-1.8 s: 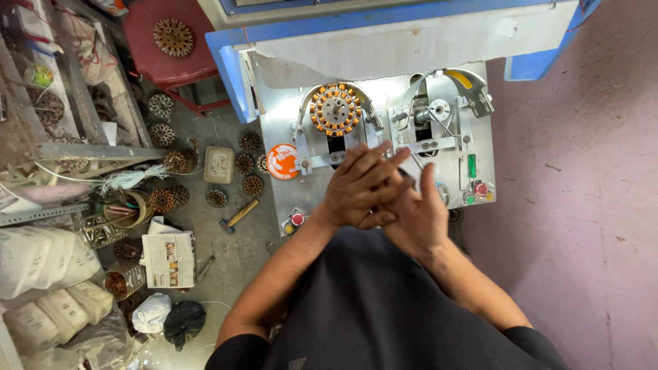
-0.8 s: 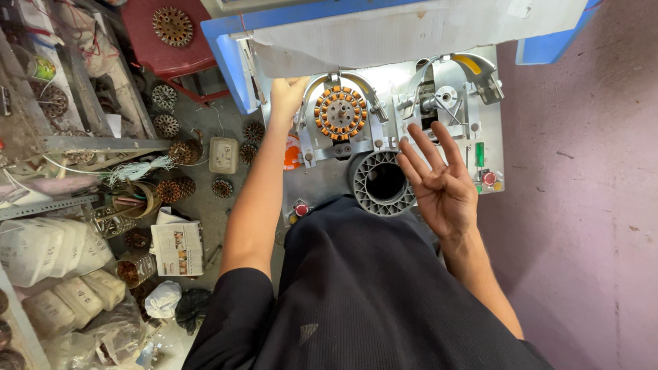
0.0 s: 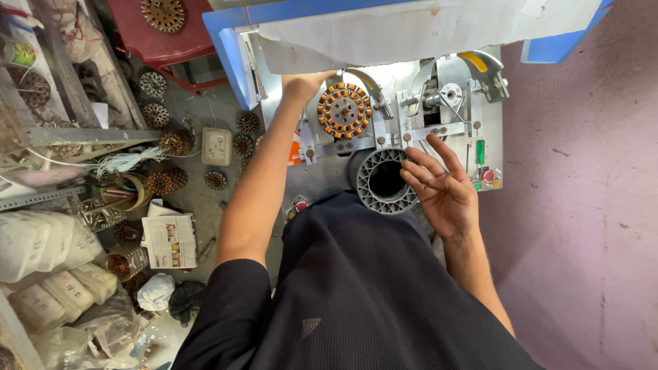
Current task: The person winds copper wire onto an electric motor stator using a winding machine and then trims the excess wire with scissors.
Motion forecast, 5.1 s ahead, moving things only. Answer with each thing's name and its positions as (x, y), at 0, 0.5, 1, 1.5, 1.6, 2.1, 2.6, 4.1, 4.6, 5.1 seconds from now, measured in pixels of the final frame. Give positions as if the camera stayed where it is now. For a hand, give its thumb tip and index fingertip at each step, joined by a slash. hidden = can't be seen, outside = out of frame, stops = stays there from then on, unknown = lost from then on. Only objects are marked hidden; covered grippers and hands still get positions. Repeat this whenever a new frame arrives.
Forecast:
long metal hex key: (452, 110) (452, 110) (452, 110) (452, 110) (452, 110) (452, 110) (452, 110) (443, 104) (404, 146) (361, 138)
left hand: (332, 73)/(330, 59) (356, 86)/(361, 80) (341, 141)/(348, 112) (357, 149)/(358, 108) (374, 157)/(380, 120) (387, 207)/(395, 202) (399, 200)/(398, 195) (343, 189)/(333, 172) (346, 150)/(345, 143) (350, 126)/(350, 122)
right hand: (435, 179)/(432, 137) (426, 184)/(416, 144) (363, 92)/(362, 73) (373, 179)/(376, 158) (376, 179)/(377, 155) (426, 189)/(414, 190) (421, 198)/(409, 194) (449, 118)/(459, 105) (405, 149)/(400, 149) (365, 141)/(360, 145)

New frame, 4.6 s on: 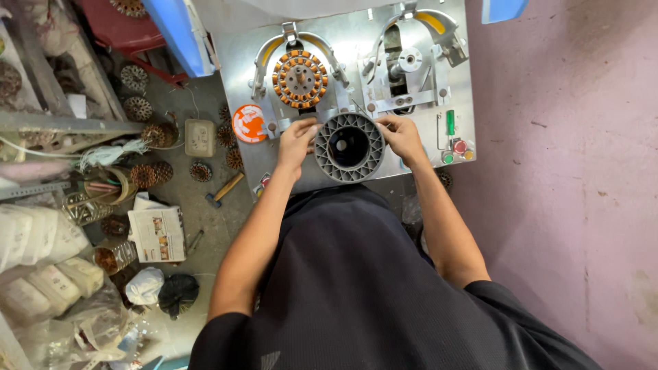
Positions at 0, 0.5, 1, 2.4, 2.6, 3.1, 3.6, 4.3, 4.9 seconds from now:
stator fully wound with copper coils: (300, 79) (300, 79) (300, 79) (300, 79) (300, 79) (300, 79) (301, 54) (312, 163) (313, 174)
long metal hex key: (374, 121) (326, 116) hidden (324, 113) (333, 119) (375, 144) (378, 139) (368, 145) (358, 152)
left hand: (315, 128)/(315, 121) (320, 104)/(321, 100) (316, 104)/(312, 99) (323, 111)/(316, 97) (322, 124)/(317, 121) (308, 74)/(300, 70) (302, 44)/(296, 39) (319, 168)/(313, 158) (322, 183)/(316, 164)
right hand: (375, 125)/(370, 125) (334, 118)/(330, 122) (338, 122)/(334, 126) (333, 121)/(344, 120) (358, 134)/(363, 132) (385, 148)/(396, 150) (388, 150)/(399, 142) (359, 158)/(352, 151) (353, 182)/(346, 177)

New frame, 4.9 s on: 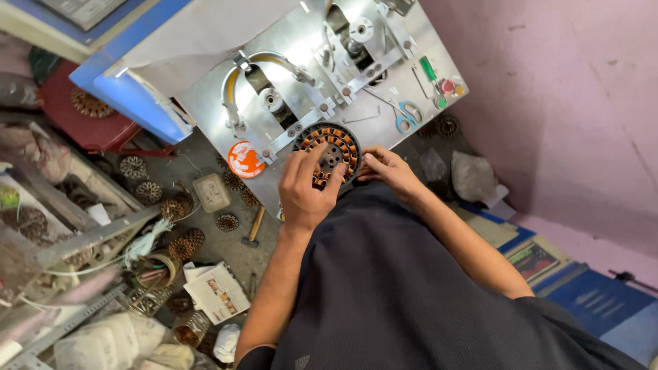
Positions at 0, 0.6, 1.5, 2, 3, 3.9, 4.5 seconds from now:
stator fully wound with copper coils: (328, 157) (398, 183) stops
stator with inner coils and empty white outer slots: hidden hidden (352, 147) (328, 186) (364, 189) (338, 143) (341, 137)
left hand: (340, 164)/(326, 148) (381, 201)/(379, 195) (330, 242)/(329, 258) (328, 259)/(329, 273) (350, 241)/(341, 236) (333, 151)/(317, 145) (338, 139)/(319, 135)
right hand: (369, 156)/(360, 155) (379, 218)/(374, 218) (348, 162)/(352, 165) (335, 187)/(340, 188) (389, 201)/(399, 204) (345, 153)/(366, 161) (344, 137)/(363, 140)

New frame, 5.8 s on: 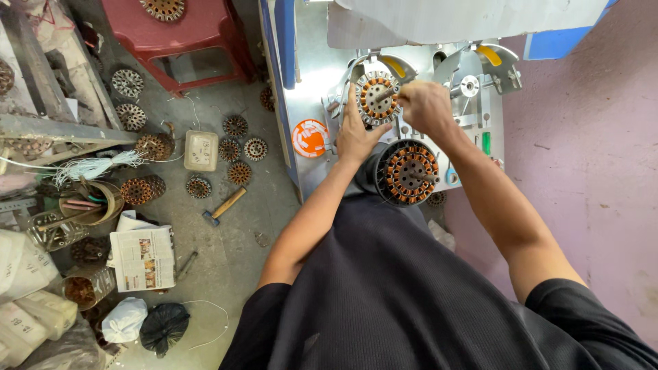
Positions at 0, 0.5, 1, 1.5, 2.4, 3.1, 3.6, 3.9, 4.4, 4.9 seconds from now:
stator with inner coils and empty white outer slots: (376, 99) (378, 101) (382, 98) (390, 98) (384, 96) (376, 100) (372, 97) (372, 97) (377, 95) (378, 97)
long metal hex key: hidden hidden hidden hidden (426, 159) (405, 129) (405, 129) (403, 131) (397, 132) (393, 134)
left hand: (393, 126)/(348, 84) (393, 126)/(351, 84) (396, 127)/(353, 84) (406, 123)/(364, 82) (392, 129)/(351, 102) (381, 119)/(377, 113) (375, 119)/(368, 110) (373, 118)/(369, 112) (377, 117)/(372, 109) (380, 122)/(375, 111)
right hand: (403, 96)/(404, 101) (387, 84)/(387, 90) (397, 92)/(388, 88) (393, 98)/(399, 98) (427, 161)/(433, 155) (411, 135)/(412, 130) (414, 145)/(415, 135) (411, 147)/(410, 139) (411, 143)/(405, 137) (402, 137)/(398, 142)

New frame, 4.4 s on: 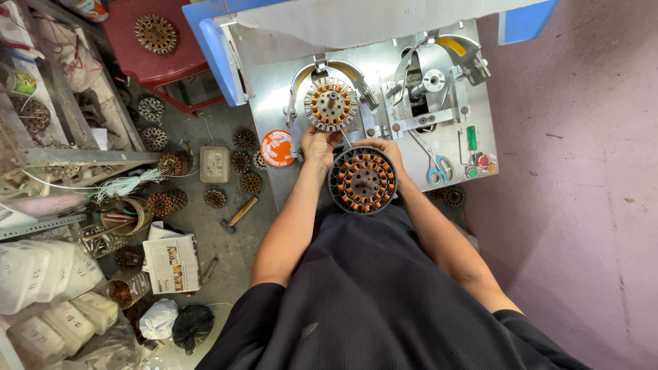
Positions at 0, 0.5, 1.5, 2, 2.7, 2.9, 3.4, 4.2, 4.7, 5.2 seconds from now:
right hand: (363, 151)/(355, 145) (359, 144)/(355, 149) (360, 143)/(361, 144) (352, 152)/(353, 148) (351, 151)/(348, 145) (353, 146)/(349, 140) (352, 148)/(346, 149) (349, 152)/(348, 151) (346, 151)/(344, 159) (343, 149)/(346, 164)

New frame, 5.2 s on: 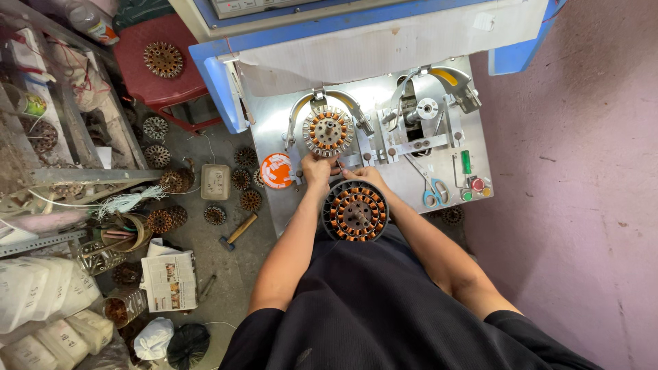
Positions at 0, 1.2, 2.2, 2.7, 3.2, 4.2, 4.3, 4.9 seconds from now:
long metal hex key: (341, 168) (339, 164) (352, 167) (398, 176) (398, 174) (397, 174) (397, 174) hidden
left hand: (335, 153)/(332, 149) (331, 150)/(329, 143) (336, 157)/(308, 140) (341, 153)/(301, 126) (318, 180)/(306, 166) (308, 226)/(298, 215) (306, 225)/(298, 214) (306, 212)/(297, 203)
right hand: (342, 171)/(346, 185) (344, 169)/(343, 177) (357, 176)/(360, 176) (403, 191)/(404, 196) (402, 187)/(404, 194) (403, 178)/(403, 192) (403, 178)/(403, 192) (377, 165)/(381, 163)

